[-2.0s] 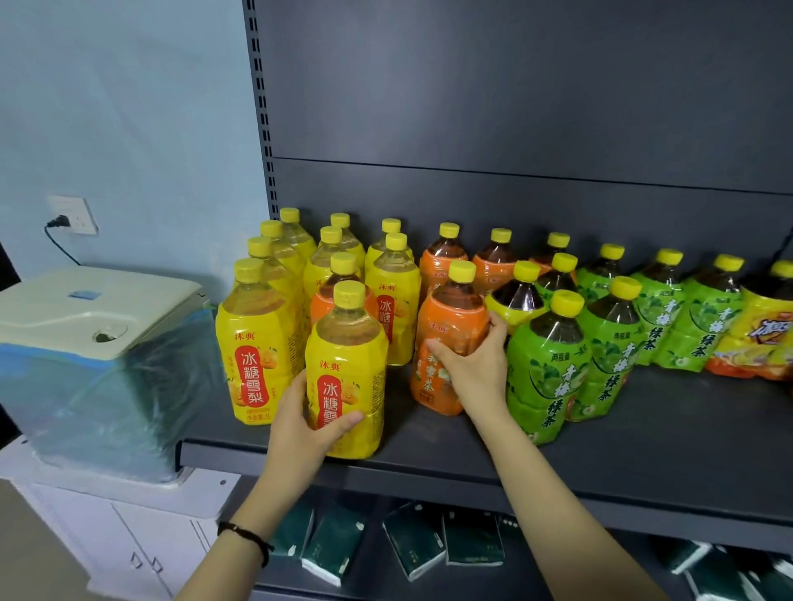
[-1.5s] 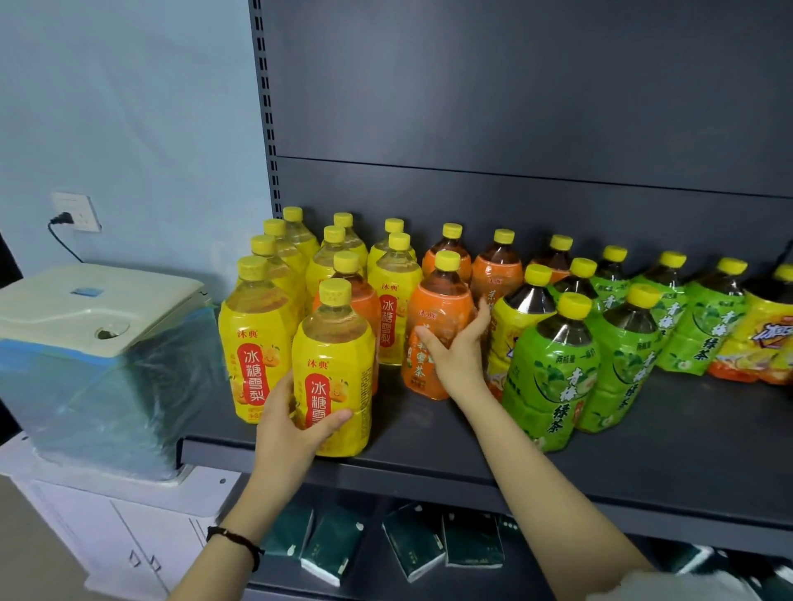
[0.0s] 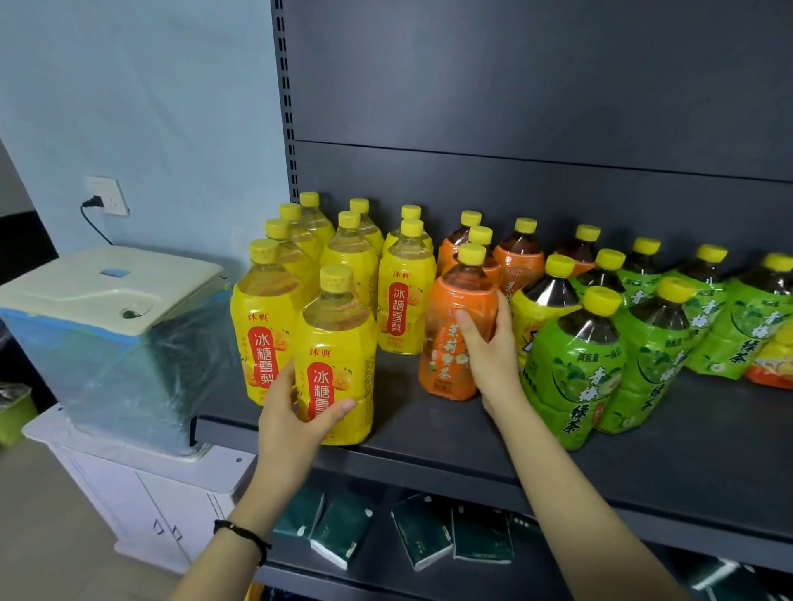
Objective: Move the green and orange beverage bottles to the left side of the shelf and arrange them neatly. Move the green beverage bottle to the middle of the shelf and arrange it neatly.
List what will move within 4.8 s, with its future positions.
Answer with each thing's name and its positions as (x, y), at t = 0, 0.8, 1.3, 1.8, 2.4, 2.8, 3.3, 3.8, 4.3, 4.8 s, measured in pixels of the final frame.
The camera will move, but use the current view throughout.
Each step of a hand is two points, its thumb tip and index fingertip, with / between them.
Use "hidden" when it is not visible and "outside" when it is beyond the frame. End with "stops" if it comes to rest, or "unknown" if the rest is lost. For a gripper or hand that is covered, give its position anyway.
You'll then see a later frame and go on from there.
yellow pear drink bottle: (335, 362) (405, 319) stops
yellow pear drink bottle: (268, 326) (268, 326) (275, 328) (339, 320) (341, 310) stops
green plum tea bottle: (574, 372) (574, 372) (574, 372) (574, 372) (574, 372) (574, 372) (574, 372) (577, 375) (587, 374) (667, 374)
green plum tea bottle: (648, 357) (648, 357) (648, 357) (648, 357) (648, 357) (648, 357) (648, 357) (653, 361) (672, 365) (790, 379)
left hand: (355, 398)/(307, 357) (406, 348)/(377, 318) (315, 347)/(237, 310) (372, 344)/(295, 304) (343, 328)/(248, 298) (333, 331)/(261, 297) (449, 424)/(446, 398) (620, 413)/(550, 346) (626, 408)/(587, 346) (737, 401)/(655, 342)
right hand: (455, 308)/(492, 286) (471, 309)/(506, 283) (473, 310)/(507, 282) (475, 314)/(508, 282) (478, 323)/(516, 299) (473, 331)/(516, 297) (536, 422)/(533, 405) (659, 390)/(676, 351) (654, 393)/(685, 344) (758, 403)/outside

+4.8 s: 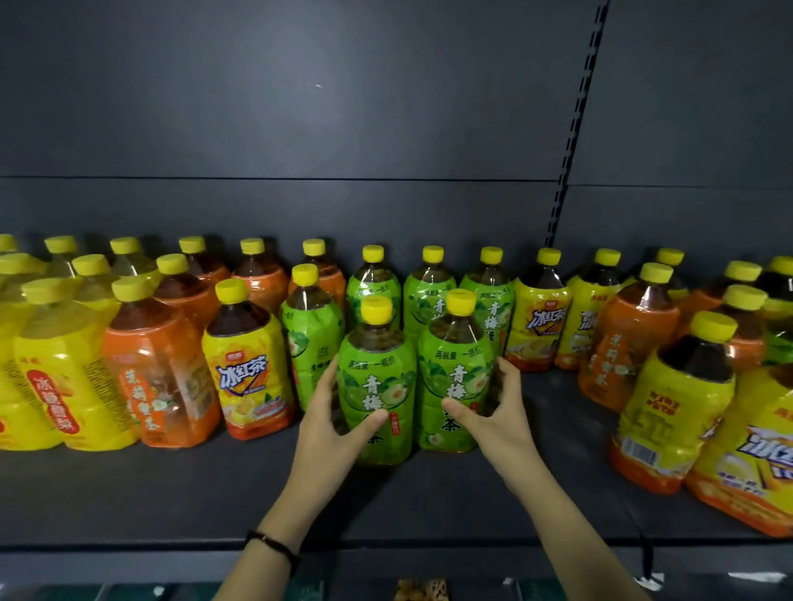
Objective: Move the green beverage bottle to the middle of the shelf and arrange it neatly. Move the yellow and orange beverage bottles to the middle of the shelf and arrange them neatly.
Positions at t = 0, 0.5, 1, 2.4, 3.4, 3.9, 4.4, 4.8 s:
green plum tea bottle: (377, 384) (445, 342) (435, 340) stops
green plum tea bottle: (455, 374) (506, 339) (507, 338) (509, 336) (487, 339) stops
green plum tea bottle: (312, 335) (312, 335) (318, 324) (367, 341) (359, 339) stops
left hand: (390, 409)/(345, 356) (450, 364)/(414, 329) (363, 326)/(323, 305) (398, 375)/(333, 336) (358, 387)/(333, 359) (396, 446)/(386, 427) (671, 470)/(620, 405) (718, 457)/(659, 394)
right hand: (437, 403)/(485, 354) (494, 360)/(527, 327) (498, 361)/(530, 326) (500, 361)/(539, 321) (489, 367)/(512, 344) (522, 438)/(538, 403) (775, 491)/outside (774, 494)/outside

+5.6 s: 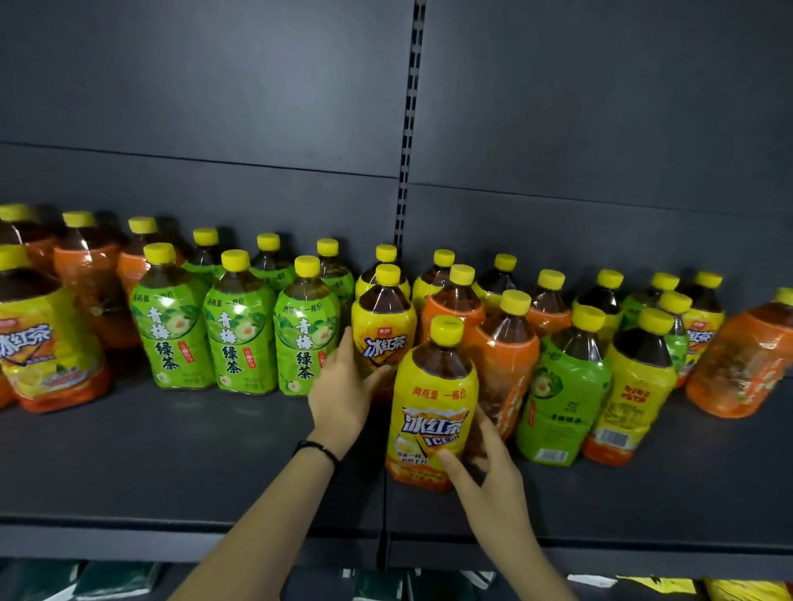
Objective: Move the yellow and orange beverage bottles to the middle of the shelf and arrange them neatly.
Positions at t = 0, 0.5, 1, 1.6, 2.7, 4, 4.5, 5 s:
yellow iced tea bottle: (384, 325) (395, 307) stops
yellow iced tea bottle with ICE label: (432, 406) (383, 369) (375, 367) stops
orange jasmine tea bottle: (501, 366) (501, 366) (492, 371) (485, 380) (436, 445) (150, 434) outside outside
orange jasmine tea bottle: (451, 310) (451, 310) (451, 310) (451, 310) (451, 310) (319, 426) (105, 404) outside
left hand: (391, 363)/(349, 323) (387, 395)/(365, 355) (375, 390)/(352, 349) (378, 390)/(351, 350) (450, 482)/(399, 401) (199, 452)/(131, 394) outside outside
right hand: (437, 450)/(464, 400) (390, 411)/(408, 375) (458, 409)/(518, 385) (442, 401)/(509, 379) (458, 354)/(504, 333) (281, 455)/(343, 385) (32, 435)/(136, 365) outside

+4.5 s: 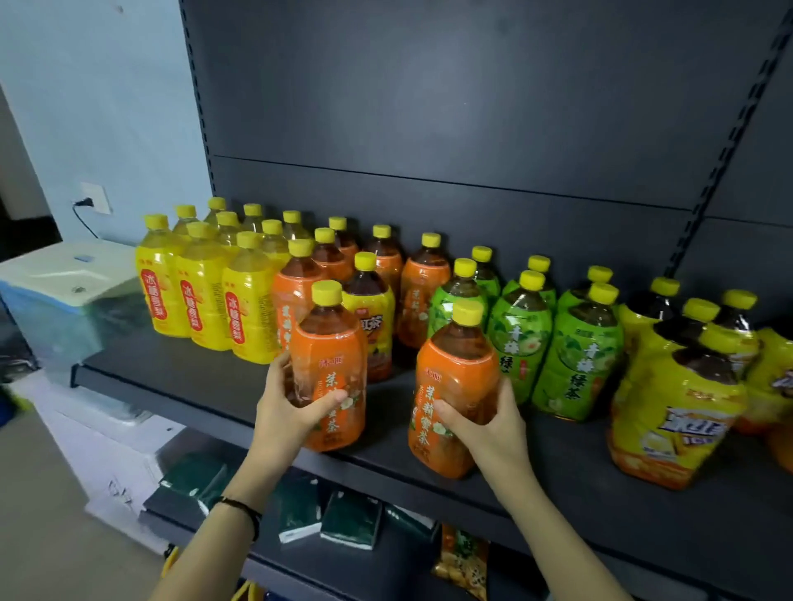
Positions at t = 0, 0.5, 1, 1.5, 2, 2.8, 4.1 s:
yellow iced tea bottle: (370, 316) (370, 316) (370, 315) (415, 354) (505, 368) stops
orange jasmine tea bottle: (328, 369) (256, 342) (255, 338) (257, 340) (303, 347) (369, 331) (370, 290)
orange jasmine tea bottle: (454, 392) (325, 351) (322, 350) (322, 350) (322, 350) (423, 353) (371, 326)
left hand: (346, 396)/(301, 350) (259, 357)/(241, 327) (253, 354)/(239, 329) (257, 358)/(245, 328) (302, 367)/(281, 332) (370, 346)/(337, 318) (315, 337)/(269, 304)
right hand: (431, 408)/(472, 362) (304, 364)/(353, 325) (348, 290)/(398, 270) (400, 331)/(446, 310) (489, 354)/(563, 350) (386, 380)/(461, 342) (349, 346)/(394, 319)

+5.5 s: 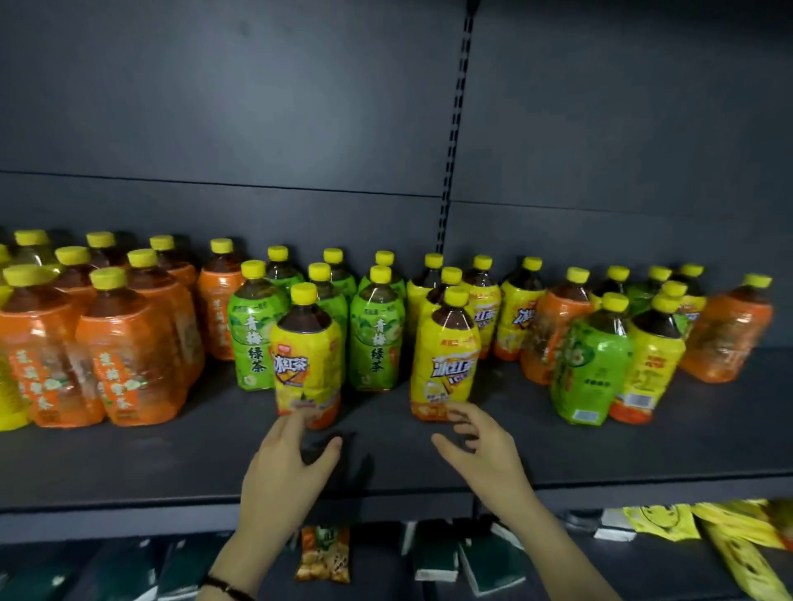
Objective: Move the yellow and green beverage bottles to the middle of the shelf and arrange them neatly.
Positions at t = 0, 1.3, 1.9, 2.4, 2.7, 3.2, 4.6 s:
yellow iced tea bottle: (306, 359) (410, 383) (535, 378) (503, 336) (491, 327) stops
green plum tea bottle: (677, 316) (677, 316) (677, 316) (677, 316) (677, 316) (677, 316) (676, 338)
left hand: (338, 434)/(322, 412) (450, 408)/(384, 375) (536, 411)/(504, 381) (484, 371)/(429, 329) (476, 379)/(430, 331) (465, 385)/(427, 353) (617, 373)/(578, 343)
right hand: (431, 436)/(441, 404) (458, 371)/(469, 339) (539, 389)/(555, 337) (507, 340)/(530, 308) (496, 328)/(518, 300) (524, 362)/(514, 358) (676, 342)/(668, 316)

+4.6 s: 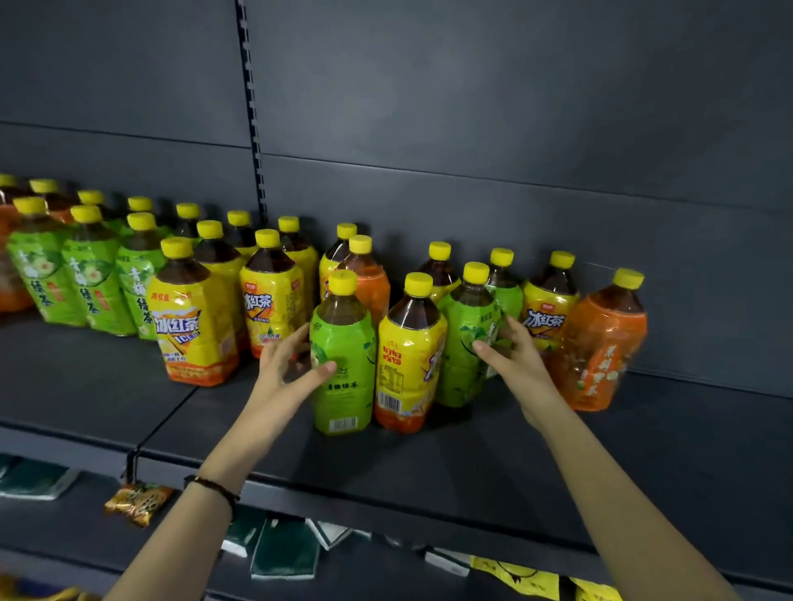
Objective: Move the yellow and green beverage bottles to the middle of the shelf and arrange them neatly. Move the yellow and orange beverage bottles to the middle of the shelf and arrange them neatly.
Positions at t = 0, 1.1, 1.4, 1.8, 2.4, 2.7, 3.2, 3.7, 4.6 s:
green plum tea bottle: (343, 356) (339, 380) (315, 383) (173, 370) outside outside outside outside outside
green plum tea bottle: (467, 337) (475, 389) (439, 399) (278, 405) outside outside outside outside outside
left hand: (331, 360)/(310, 319) (359, 403)/(318, 347) (335, 404)/(303, 348) (200, 393)/(189, 341) outside outside outside outside (143, 412)/(157, 385)
right hand: (471, 342)/(504, 313) (457, 411)/(483, 359) (425, 422)/(463, 366) (287, 429)/(348, 376) (35, 387)/(114, 332) (22, 354)/(98, 317) (8, 317)/(111, 294) (27, 309)/(104, 287) (214, 437)/(243, 408)

